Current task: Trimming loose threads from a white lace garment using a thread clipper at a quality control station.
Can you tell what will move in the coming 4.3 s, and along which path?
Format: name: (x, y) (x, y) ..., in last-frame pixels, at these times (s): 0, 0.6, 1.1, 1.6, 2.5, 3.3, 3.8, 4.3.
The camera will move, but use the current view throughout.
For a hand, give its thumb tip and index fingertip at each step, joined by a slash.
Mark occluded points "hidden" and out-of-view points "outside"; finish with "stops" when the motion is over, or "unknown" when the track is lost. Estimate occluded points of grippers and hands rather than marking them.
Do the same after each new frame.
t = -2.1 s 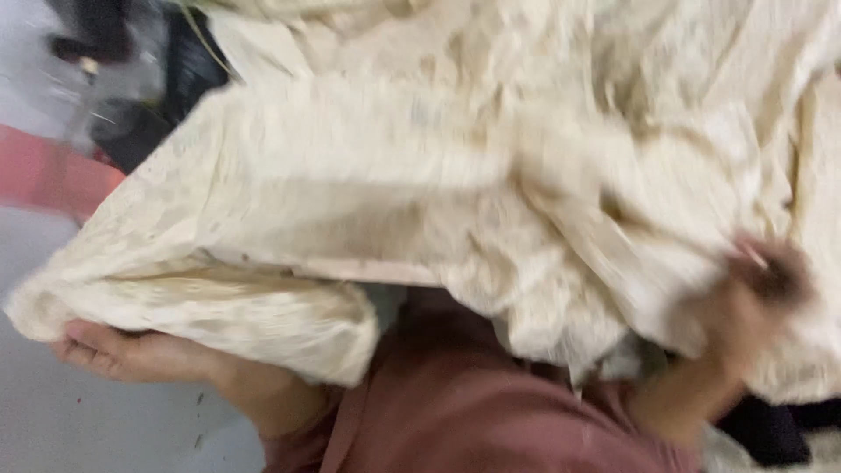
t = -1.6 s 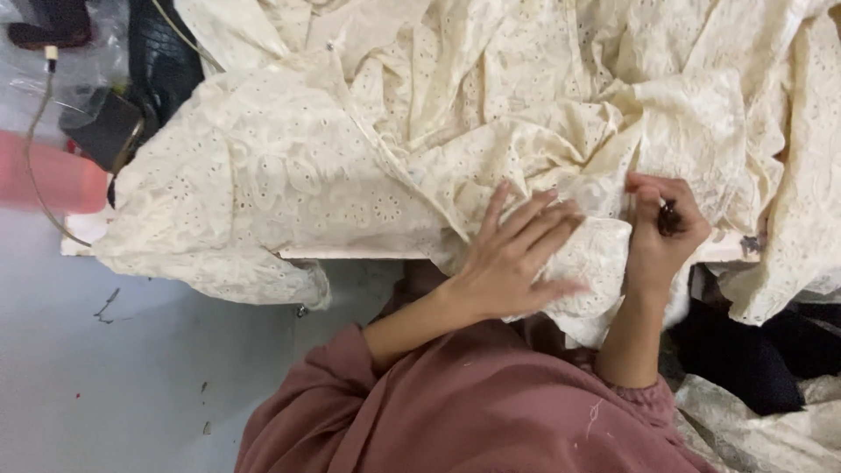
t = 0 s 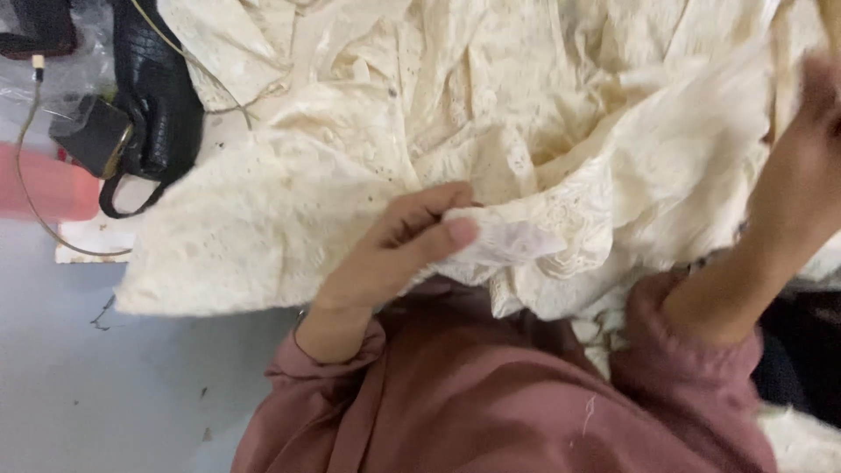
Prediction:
cream lace garment: (499, 164) (525, 166) (537, 167) (528, 167) (534, 169) (532, 169) (555, 164) (571, 166)
dark thread clipper: hidden (719, 182) (717, 265) (715, 367) (680, 301) (610, 284) (747, 301) (629, 298)
left hand: (478, 224)/(463, 243) (450, 245)/(521, 222) (446, 236)/(543, 207) (472, 293)/(505, 285) (481, 312)/(552, 268) (491, 325)/(568, 273) (439, 294)/(541, 261) (425, 277)/(538, 263)

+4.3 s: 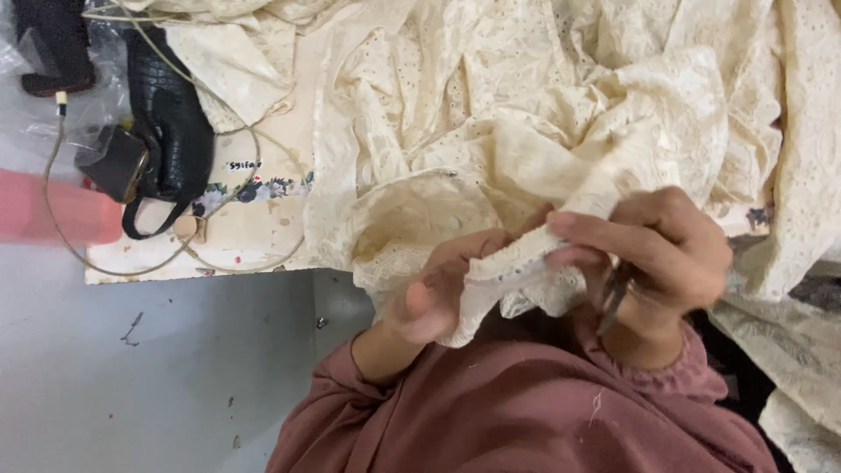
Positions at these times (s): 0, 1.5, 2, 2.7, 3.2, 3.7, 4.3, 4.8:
cream lace garment: (545, 164) (529, 159) (535, 160) (530, 167) (525, 167) (531, 163) (526, 169) (526, 171)
dark thread clipper: (615, 292) (695, 284) (603, 253) (603, 313) (647, 262) (630, 220) (632, 251) (594, 253)
left hand: (408, 285)/(520, 263) (390, 322)/(494, 262) (406, 346)/(517, 261) (374, 273)/(493, 231) (368, 280)/(475, 237) (497, 359)/(538, 272) (419, 338)/(512, 266) (441, 362)/(505, 263)
right hand: (600, 255)/(585, 239) (693, 314)/(656, 289) (590, 260)/(613, 240) (565, 259)/(580, 256) (615, 279)/(675, 233) (588, 204)/(576, 210) (626, 263)/(653, 221) (595, 259)/(615, 251)

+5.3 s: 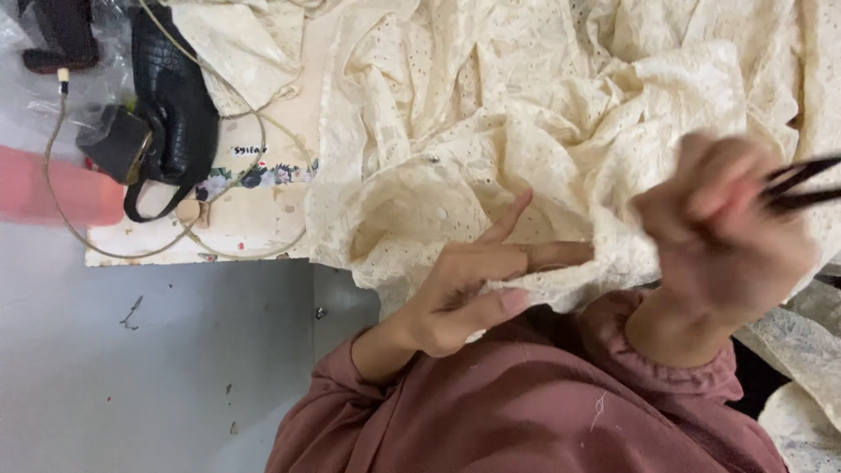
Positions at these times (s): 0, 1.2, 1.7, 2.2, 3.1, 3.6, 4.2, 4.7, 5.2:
cream lace garment: (539, 158) (513, 141) (514, 140) (515, 146) (512, 149) (524, 148) (538, 146) (485, 151) (482, 159)
dark thread clipper: (788, 188) (651, 203) (594, 263) (640, 237) (601, 265) (778, 187) (767, 216) (509, 231) (505, 281)
left hand: (531, 292)/(578, 251) (502, 251)/(493, 261) (524, 231)/(522, 218) (521, 231)/(515, 233) (516, 249)/(508, 249) unknown
right hand: (701, 185)/(697, 208) (604, 171)/(607, 162) (550, 232)/(555, 232) (608, 260)/(641, 216) (600, 275)/(606, 273) (727, 186)/(711, 160) (751, 202)/(740, 162) (475, 202)/(487, 188) (480, 232)/(488, 235)

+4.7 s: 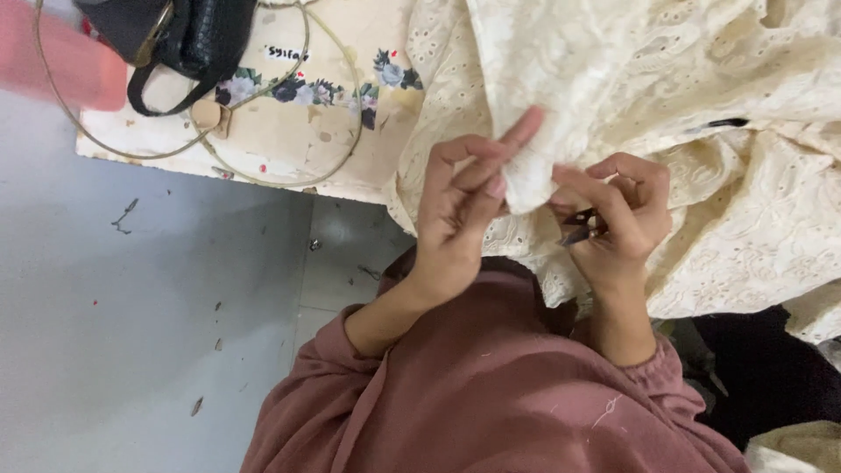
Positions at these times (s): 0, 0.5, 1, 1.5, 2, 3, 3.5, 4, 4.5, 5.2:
cream lace garment: (605, 131) (583, 137) (596, 148) (628, 144) (662, 144) (694, 150) (699, 152) (682, 151) (719, 159) (727, 159)
dark thread clipper: (587, 227) (571, 283) (631, 254) (610, 282) (722, 259) outside (818, 369) (823, 310) (757, 285) (754, 281)
left hand: (506, 180)/(500, 165) (528, 223)/(540, 180) (455, 218)/(474, 179) (529, 223)/(577, 199) (480, 227)/(537, 231) (670, 252)/(658, 239) (664, 283)/(651, 294) (624, 294)/(632, 276) (669, 290)/(668, 268) (681, 283)/(675, 264)
right hand: (554, 185)/(576, 172) (555, 221)/(563, 226) (613, 198)/(609, 206) (584, 226)/(590, 223) (682, 232)/(710, 209) (744, 228)/(727, 228) (741, 318)/(752, 284) (760, 332)/outside (701, 282)/(753, 280) (703, 274)/(750, 281)

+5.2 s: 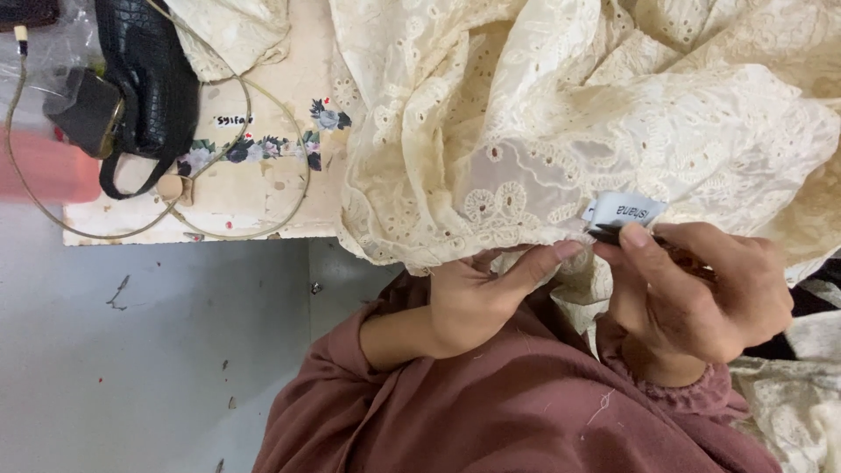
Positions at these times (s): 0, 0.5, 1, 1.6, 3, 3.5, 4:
cream lace garment: (578, 138) (579, 137) (581, 141) (594, 144) (554, 140) (546, 155) (532, 189)
dark thread clipper: (637, 239) (638, 272) (647, 296) (706, 285) (644, 374) (578, 359) (573, 312)
left hand: (571, 254)/(565, 237) (561, 253)/(563, 233) (560, 224)/(531, 272) (554, 215)/(566, 209) (432, 233)/(460, 219) (479, 275)/(494, 218) (477, 266)/(523, 226)
right hand: (599, 242)/(632, 240) (596, 263)/(625, 244) (611, 300)/(621, 266) (671, 282)/(697, 263) (615, 297)/(634, 291) (531, 307)/(527, 306) (541, 265)/(537, 257)

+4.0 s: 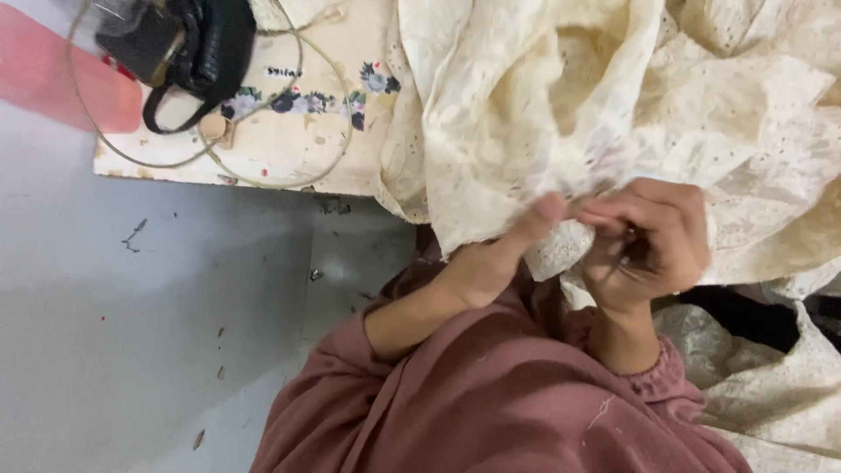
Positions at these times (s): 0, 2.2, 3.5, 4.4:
cream lace garment: (598, 131) (605, 89) (630, 93) (660, 101)
dark thread clipper: (628, 250) hidden (724, 216) (742, 227)
left hand: (545, 191)/(567, 188) (567, 237)/(603, 243) (599, 150)/(602, 140) (672, 170)/(636, 227)
right hand: (604, 200)/(595, 199) (651, 219)/(642, 210) (707, 202)/(710, 179) (737, 200)/(751, 191)

